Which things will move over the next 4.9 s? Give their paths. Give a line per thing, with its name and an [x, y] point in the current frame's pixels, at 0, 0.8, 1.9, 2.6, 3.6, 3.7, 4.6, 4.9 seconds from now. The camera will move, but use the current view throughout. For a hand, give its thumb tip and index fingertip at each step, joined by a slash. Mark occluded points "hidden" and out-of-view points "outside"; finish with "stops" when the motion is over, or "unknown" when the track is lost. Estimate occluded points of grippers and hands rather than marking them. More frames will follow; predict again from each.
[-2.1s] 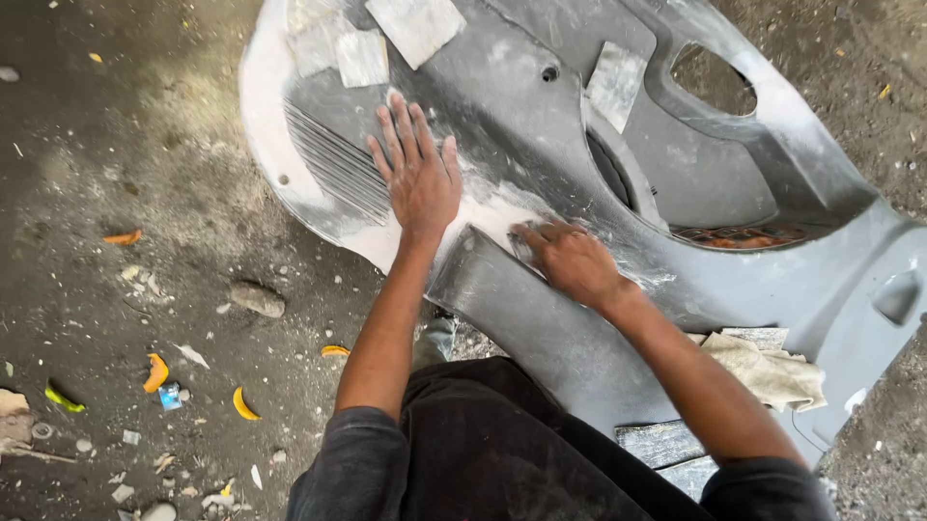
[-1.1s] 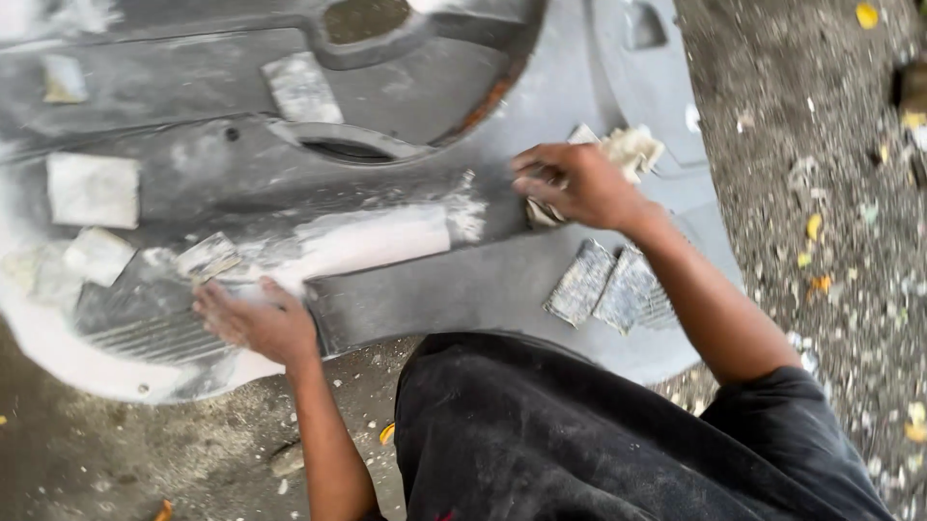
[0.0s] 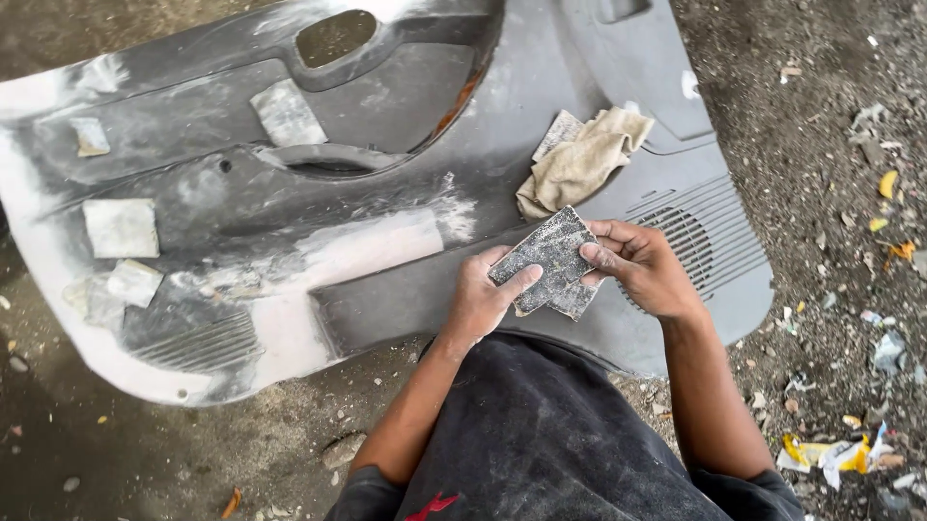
dark speckled sandpaper piece: [547, 256] [482, 270] [454, 282] [464, 307] [474, 318] [451, 292] [442, 236] [367, 249]
gray streaked sandpaper piece: [568, 292] [583, 269] stops
left hand: [540, 270]/[537, 263] [462, 284]/[465, 266] [407, 302]/[425, 275] [438, 310]/[438, 286] [445, 306]/[448, 316] [421, 294]/[430, 305] [243, 287]/[235, 297] [235, 284]/[224, 298]
right hand: [586, 250]/[572, 230] [506, 280]/[494, 259] [466, 333]/[444, 292] [465, 309]/[459, 296] [465, 315]/[461, 307] [460, 310]/[455, 301] [448, 239]/[428, 245] [415, 241]/[388, 248]

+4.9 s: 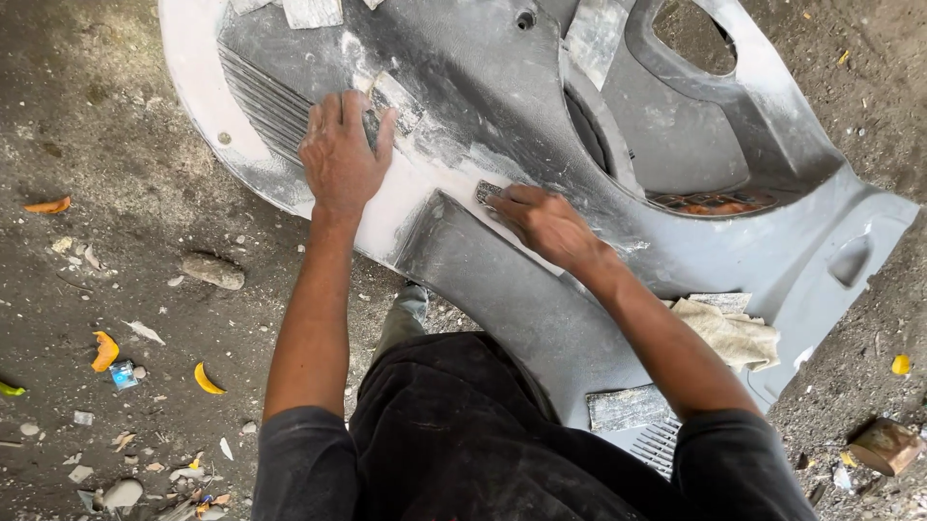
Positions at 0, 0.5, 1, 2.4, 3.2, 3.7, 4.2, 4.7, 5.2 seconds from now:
dark speckled sandpaper piece: [495, 200] [543, 246] [572, 260] [555, 243] [552, 251] [501, 214] [477, 203] [540, 237] [553, 254]
left hand: [392, 112]/[363, 108] [388, 108]/[371, 114] [388, 107]/[370, 106] [372, 99]/[359, 104] [376, 102]/[363, 103] [374, 99]/[356, 92] [408, 115]/[357, 105] [409, 116]/[362, 113] [405, 100]/[330, 61]
right hand: [553, 249]/[524, 227] [558, 252]/[541, 239] [570, 264]/[558, 254] [569, 252]/[525, 234] [554, 266]/[522, 244] [520, 224]/[476, 213] [514, 215]/[472, 195] [566, 249]/[519, 232] [576, 267]/[534, 246]

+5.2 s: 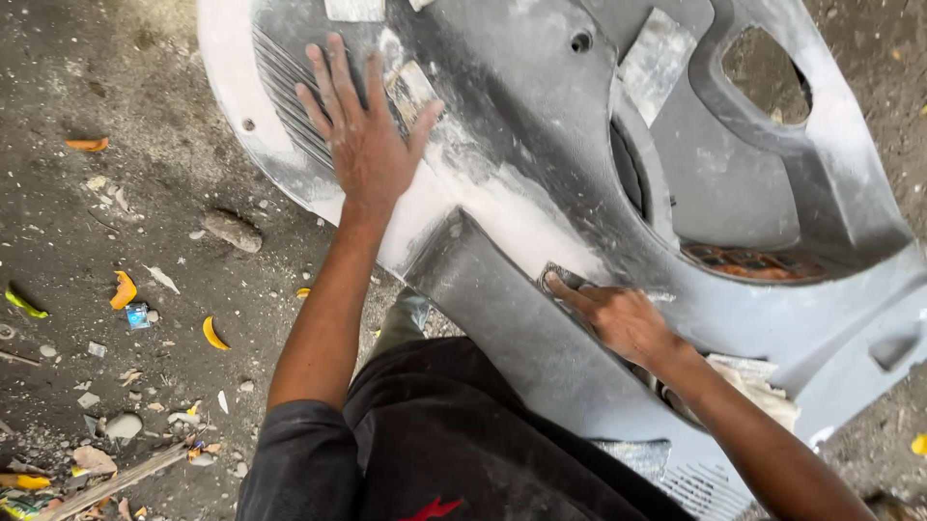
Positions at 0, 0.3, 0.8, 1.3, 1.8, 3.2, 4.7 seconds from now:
dark speckled sandpaper piece: [565, 282] [539, 256] [552, 269] [528, 227] [498, 194] [538, 244] [503, 184]
left hand: [436, 103]/[364, 52] [433, 107]/[371, 52] [442, 106]/[382, 50] [432, 102]/[370, 54] [436, 104]/[376, 51] [428, 100]/[386, 54] [416, 94]/[374, 46]
right hand: [587, 300]/[547, 271] [567, 265]/[516, 244] [584, 283]/[531, 259] [555, 257]/[521, 227] [516, 213]/[490, 189] [537, 260]/[524, 236] [510, 205]/[515, 192]

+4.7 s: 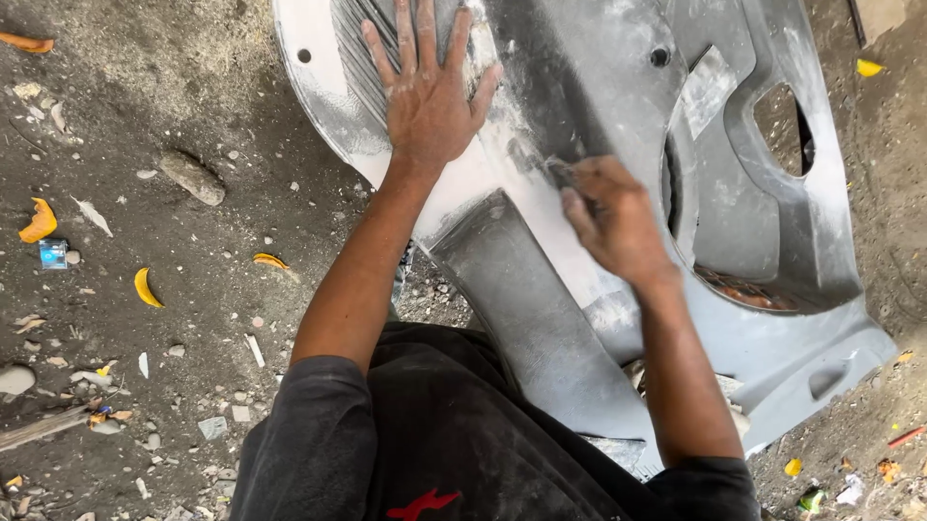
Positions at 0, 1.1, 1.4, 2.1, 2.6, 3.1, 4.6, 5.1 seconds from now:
dark speckled sandpaper piece: [562, 174] [572, 241] [566, 221] [528, 172] [574, 242] [572, 237] [565, 250] [576, 264]
right hand: [567, 195]/[570, 184] [572, 241]/[572, 221] [577, 235]/[573, 216] [538, 195]/[528, 169] [578, 254]/[574, 237] [569, 242]/[567, 222] [578, 263]/[568, 232] [580, 264]/[572, 238]

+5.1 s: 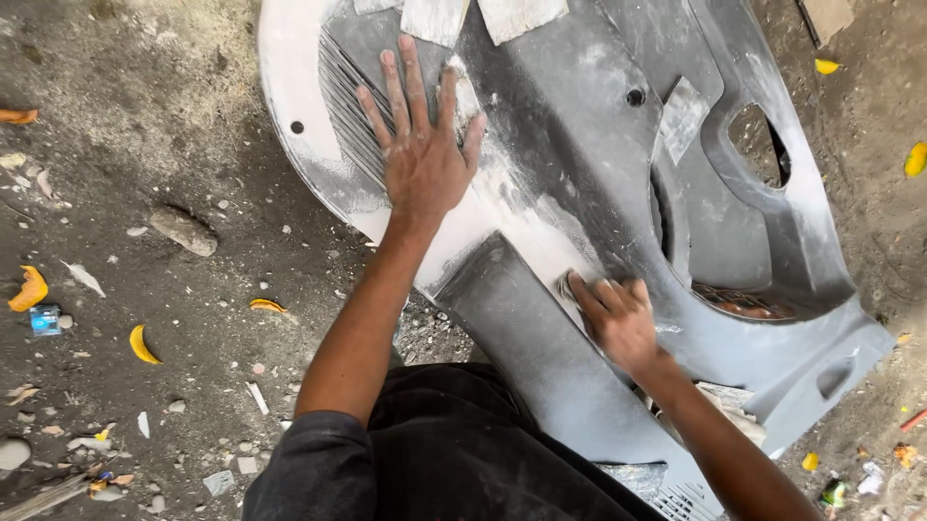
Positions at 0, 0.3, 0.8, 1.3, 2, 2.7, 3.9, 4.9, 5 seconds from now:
dark speckled sandpaper piece: [571, 288] [521, 192] [618, 298] [591, 342] [507, 193] [555, 244] [559, 236] [573, 260] [547, 227]
left hand: [479, 114]/[446, 61] [473, 116]/[442, 67] [615, 278]/[609, 261] [592, 339]/[598, 316] [489, 203]/[488, 198] [553, 248]/[544, 242] [547, 237]/[561, 247] [573, 258]/[573, 252] [534, 227]/[548, 230]
right hand: [575, 287]/[564, 263] [523, 205]/[520, 180] [626, 325]/[633, 281] [586, 373]/[618, 322] [615, 329]/[612, 334] [621, 346]/[621, 348] [619, 337]/[612, 345] [622, 334]/[615, 344] [626, 339]/[623, 347]

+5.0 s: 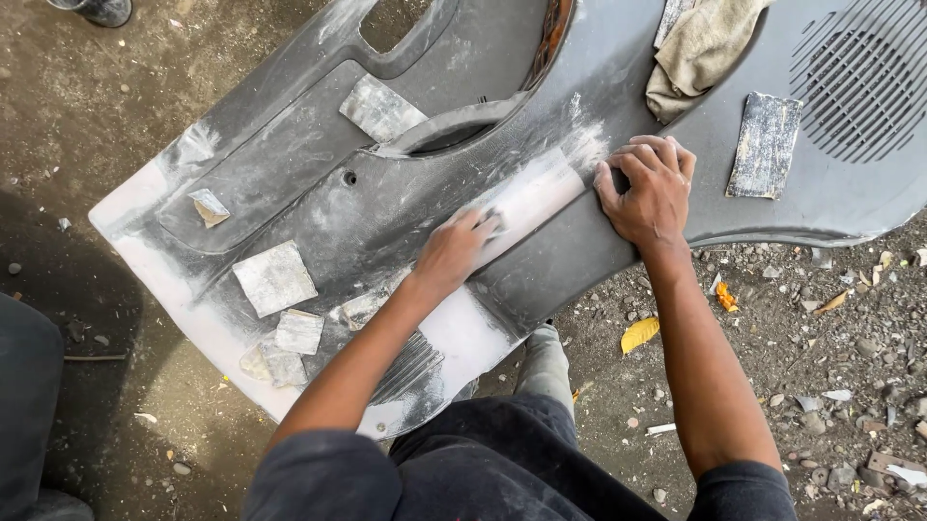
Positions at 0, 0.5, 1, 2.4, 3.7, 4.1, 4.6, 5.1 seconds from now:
dark speckled sandpaper piece: [490, 223] [456, 243] [510, 202] [522, 190] [536, 186] [560, 176] [519, 198] [543, 138]
left hand: [488, 237]/[493, 220] [463, 253]/[468, 245] [516, 199]/[514, 206] [520, 195]/[518, 201] [533, 194]/[530, 199] [542, 182]/[537, 186] [522, 207]/[524, 203] [532, 148]/[533, 150]

